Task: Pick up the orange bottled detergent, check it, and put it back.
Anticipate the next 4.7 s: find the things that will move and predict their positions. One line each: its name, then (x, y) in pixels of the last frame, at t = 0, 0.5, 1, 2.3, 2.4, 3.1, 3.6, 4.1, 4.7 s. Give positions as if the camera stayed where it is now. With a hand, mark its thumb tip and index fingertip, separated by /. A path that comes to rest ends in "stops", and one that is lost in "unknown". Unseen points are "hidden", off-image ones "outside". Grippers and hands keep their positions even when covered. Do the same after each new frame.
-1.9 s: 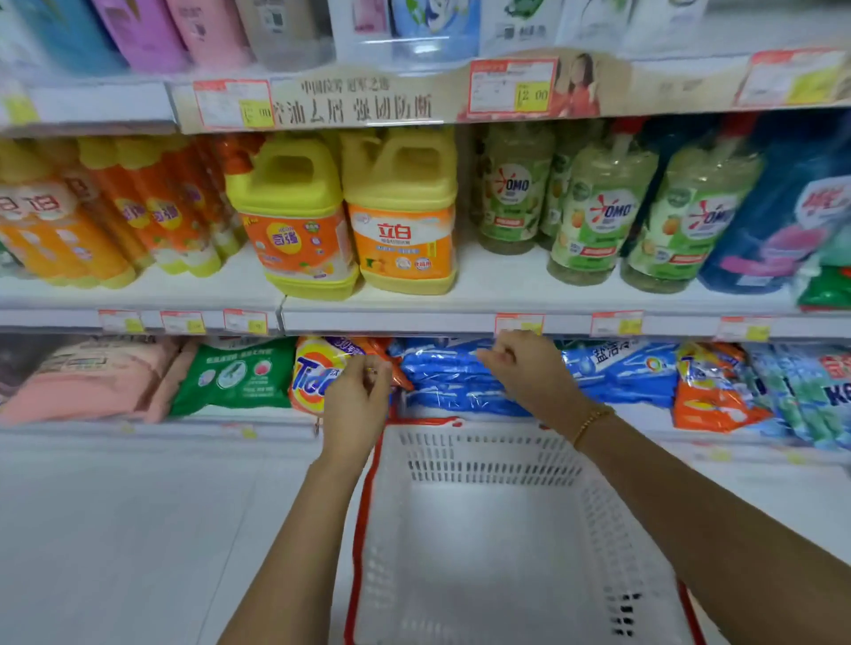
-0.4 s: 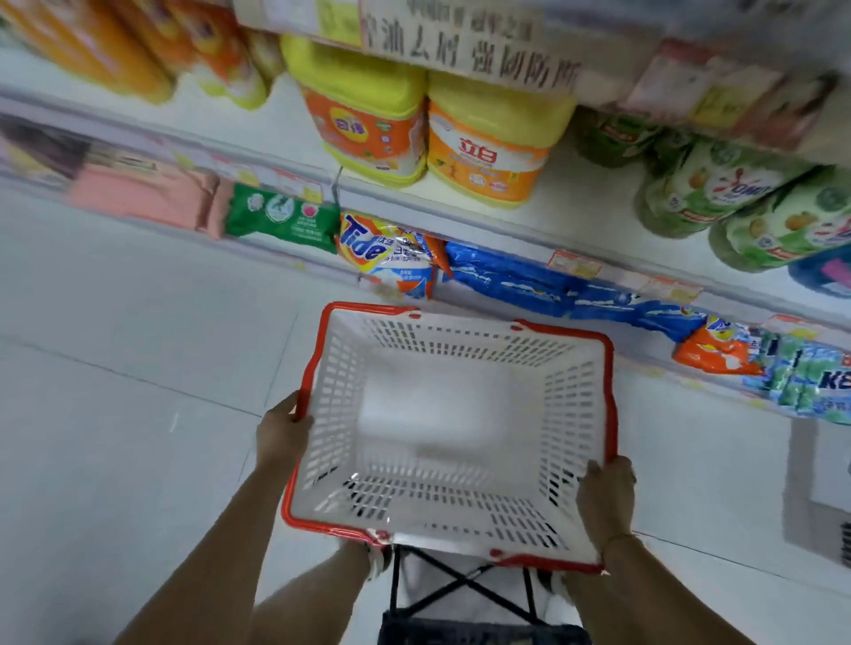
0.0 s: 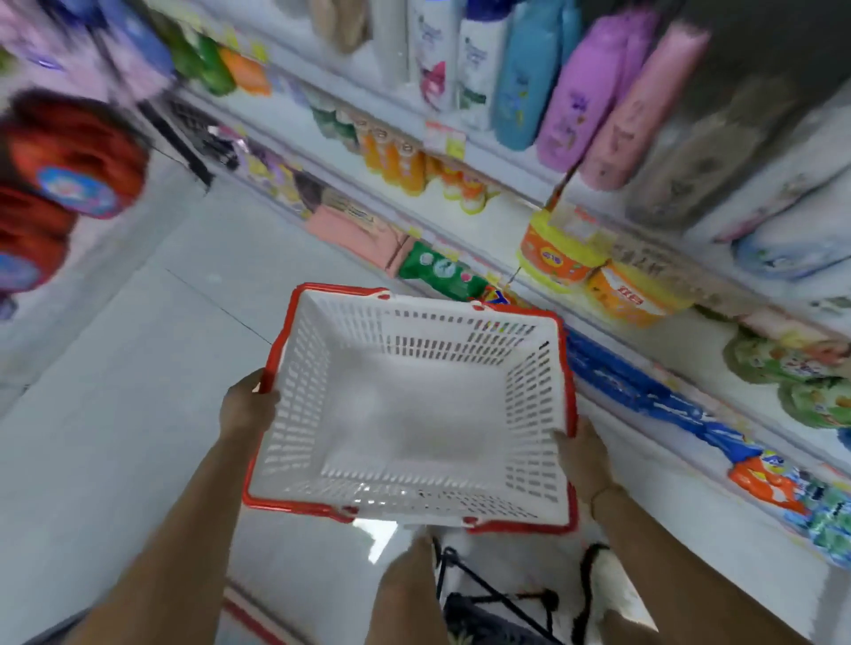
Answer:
white shopping basket with red rim: (416, 410) (250, 290) (190, 175) (269, 243) (284, 263) (326, 304) (311, 292) (275, 291) (275, 291)
slim orange and yellow detergent bottle: (473, 190) (473, 190) (473, 190) (473, 190) (473, 190) (473, 190) (473, 190) (473, 190) (491, 161)
left hand: (271, 396)/(267, 371) (68, 310)/(76, 294) (39, 180)/(41, 172) (194, 214)/(206, 208) (210, 231)/(221, 226) (258, 277)/(267, 269) (254, 267)/(256, 257) (356, 212)/(351, 216) (412, 222)/(417, 216)
right hand: (554, 432)/(555, 426) (425, 281)/(434, 281) (355, 220)/(366, 218) (353, 319)/(361, 319) (362, 335)/(369, 335) (383, 356)/(387, 355) (364, 341)/(371, 341) (393, 248)/(392, 258) (459, 189)/(484, 187)

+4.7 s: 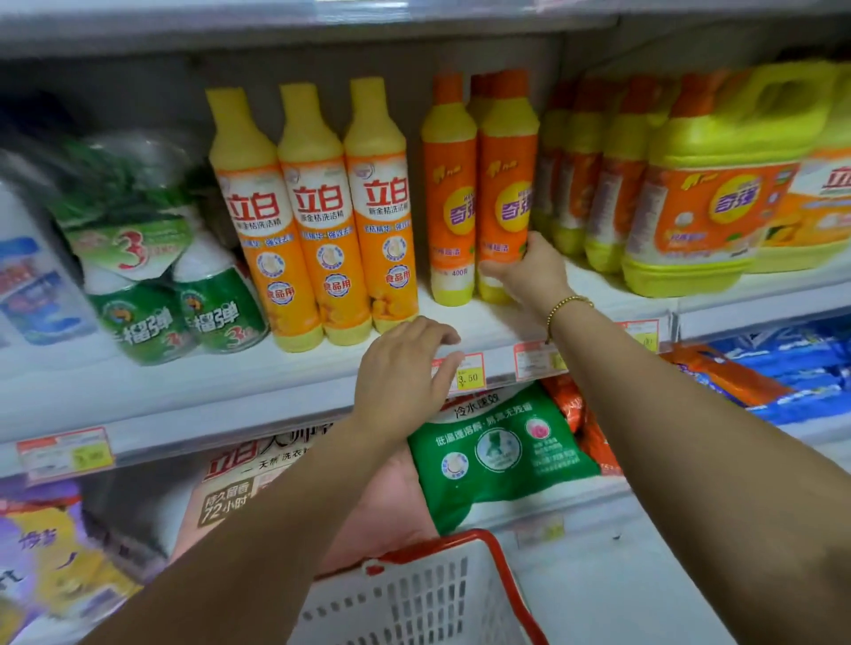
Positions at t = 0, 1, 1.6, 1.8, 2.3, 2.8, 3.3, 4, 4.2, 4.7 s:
slim orange and yellow detergent bottle: (505, 189) (389, 363) (70, 407) (12, 416) (69, 421) (222, 515) (407, 286) (605, 178) (610, 192) (613, 186)
slim orange and yellow detergent bottle: (480, 104) (480, 104) (480, 104) (480, 104) (480, 104) (480, 104) (480, 104) (480, 104) (480, 104) (492, 180)
left hand: (459, 352)/(451, 343) (438, 450)/(407, 340) outside/(32, 349) outside/(44, 333) outside/(66, 349) (155, 404)/(257, 408) (474, 385)/(413, 261) (611, 225)/(554, 199) (554, 226)/(522, 228) (540, 223)/(499, 227)
right hand: (477, 266)/(505, 246) (394, 547)/(394, 425) (249, 554)/(294, 417) (224, 565)/(220, 473) (209, 552)/(208, 399) (182, 533)/outside (428, 432)/(428, 332) (588, 265)/(620, 228) (585, 265)/(625, 227) (588, 258)/(622, 239)

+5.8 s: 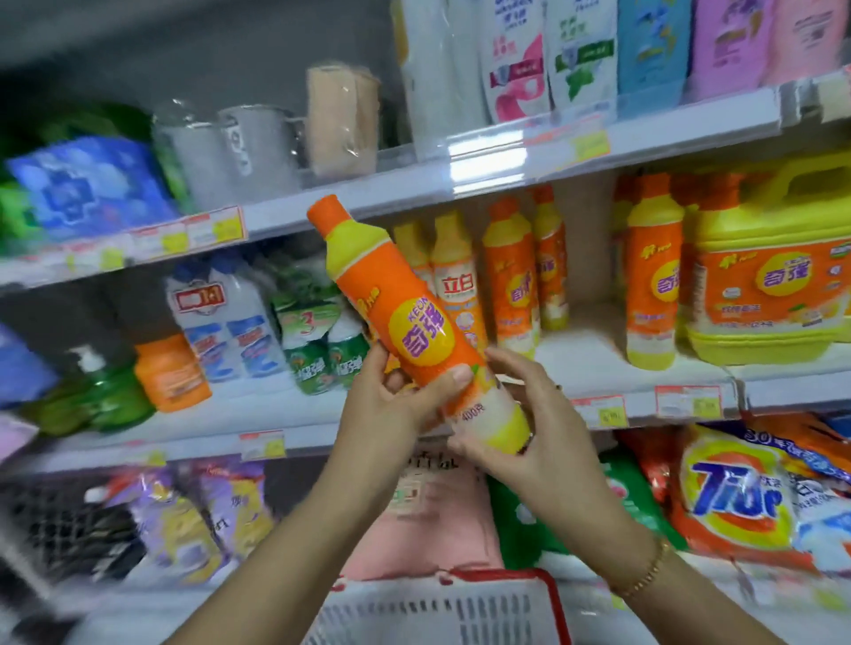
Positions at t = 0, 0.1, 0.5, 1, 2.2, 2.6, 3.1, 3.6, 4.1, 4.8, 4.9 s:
slim orange and yellow detergent bottle: (416, 326) (369, 344) (279, 378) (289, 411) (435, 439) (549, 299) (587, 274) (612, 260) (614, 267) stops
slim orange and yellow detergent bottle with torn label: (551, 259) (551, 259) (551, 259) (551, 259) (551, 259) (551, 259) (551, 259) (551, 259) (553, 251) (565, 256) (570, 261)
left hand: (467, 379)/(435, 331) (424, 384)/(393, 344) (264, 384)/(289, 365) (315, 421)/(302, 404) (452, 502)/(444, 427) (572, 341)/(554, 295) (605, 285)/(588, 266) (627, 270)/(616, 265) (579, 305)/(574, 317) (582, 298)/(547, 299) (591, 302)/(560, 303)
right hand: (447, 443)/(476, 352) (408, 459)/(442, 371) (320, 462)/(336, 417) (321, 498)/(345, 419) (437, 506)/(431, 459) (658, 372)/(661, 355) (658, 371)/(676, 367) (660, 365)/(670, 368) stops

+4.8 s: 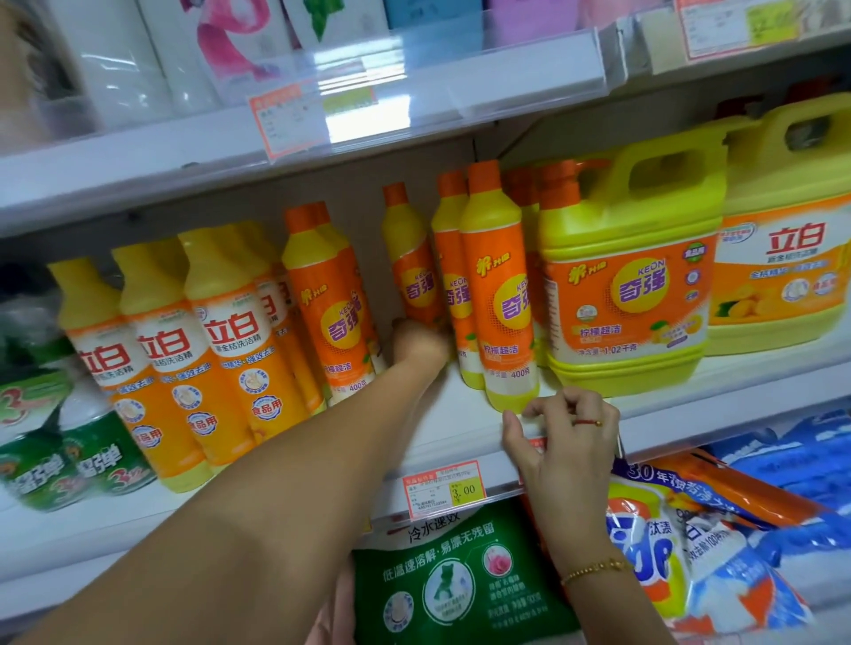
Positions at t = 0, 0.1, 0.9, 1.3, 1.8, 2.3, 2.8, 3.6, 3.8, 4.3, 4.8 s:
slim orange and yellow detergent bottle with torn label: (416, 273) (420, 279) outside outside outside outside outside stops
slim orange and yellow detergent bottle: (328, 313) (328, 313) (328, 313) (328, 313) (328, 313) (328, 313) (328, 313) (334, 307) (339, 314) (22, 355) outside
left hand: (441, 322)/(405, 326) (449, 327)/(417, 330) outside outside outside outside outside (368, 321)/(326, 322) (370, 328)/(327, 314) (123, 439)/(93, 347) outside
right hand: (510, 412)/(528, 416) (511, 411)/(529, 416) (334, 411)/(343, 437) outside/(122, 578) outside outside outside (491, 415)/(497, 426) (487, 416)/(491, 432) (219, 554)/(280, 404) outside

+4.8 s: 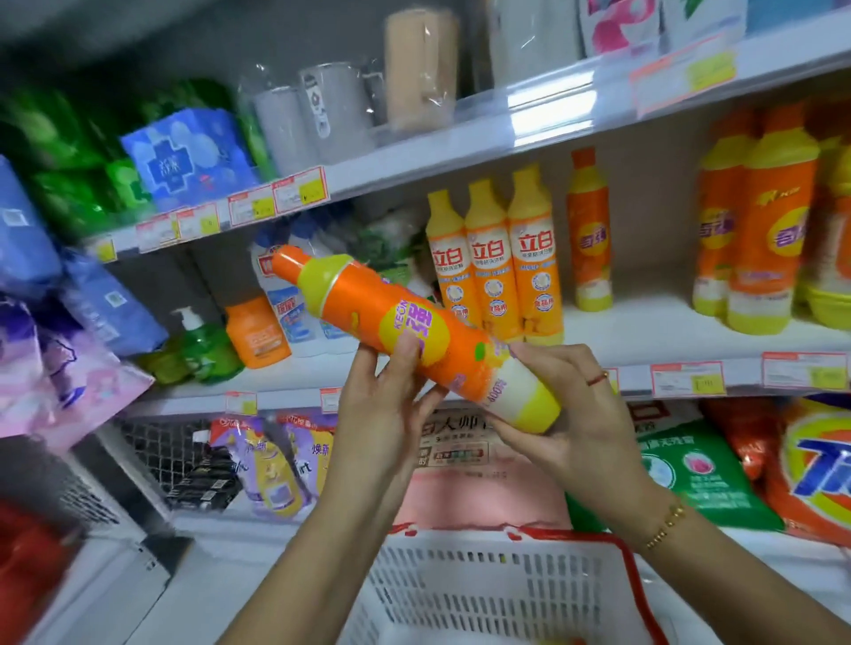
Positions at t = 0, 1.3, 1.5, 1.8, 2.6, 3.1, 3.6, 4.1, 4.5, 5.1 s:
slim orange and yellow detergent bottle: (419, 339) (438, 437) (435, 425) (504, 366) (695, 235) (680, 228) stops
slim orange and yellow detergent bottle: (590, 233) (590, 233) (590, 233) (590, 233) (590, 233) (590, 233) (587, 228) (608, 215) (460, 263) (451, 359)
left hand: (411, 338)/(418, 312) (427, 388)/(454, 403) (435, 402)/(449, 395) (515, 421)/(500, 343) (708, 259)/(685, 214) (691, 241)/(655, 223) (611, 248)/(573, 237) (673, 265)/(622, 222) (501, 270)/(479, 246) (435, 334)/(452, 333)
right hand: (487, 417)/(510, 340) (453, 419)/(427, 494) (445, 461)/(439, 493) (499, 462)/(489, 399) (708, 345)/(719, 339) (729, 330)/(744, 348) (711, 335)/(726, 334) (636, 322)/(673, 258) (534, 355)/(560, 265) (471, 391)/(459, 414)

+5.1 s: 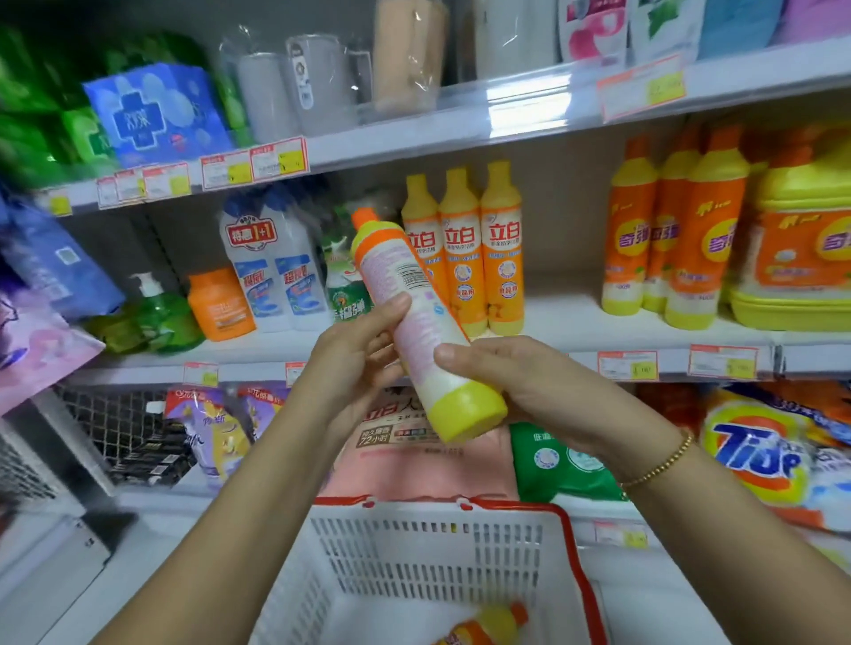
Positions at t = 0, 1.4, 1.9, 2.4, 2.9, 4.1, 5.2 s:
slim orange and yellow detergent bottle: (706, 230) (706, 230) (706, 230) (706, 230) (706, 230) (602, 233) (588, 229)
slim orange and yellow detergent bottle: (669, 223) (669, 223) (669, 223) (669, 223) (669, 223) (669, 223) (630, 229)
slim orange and yellow detergent bottle: (629, 229) (629, 229) (620, 233) (613, 227) (608, 221) (625, 187) (625, 187)
slim orange and yellow detergent bottle: (419, 326) (617, 221) (597, 222) (589, 213) (587, 207) (593, 167) (593, 167)
left hand: (406, 302)/(421, 304) (611, 276)/(586, 239) (587, 256)/(564, 242) (579, 262)/(559, 254) (579, 263)/(558, 257) (604, 243)/(564, 245) (599, 262)/(587, 249)
right hand: (436, 352)/(423, 377) (619, 283)/(621, 271) (638, 301)/(637, 301) (628, 281)/(627, 285) (613, 274)/(615, 282) (581, 300)/(603, 282) (622, 289)/(618, 256)

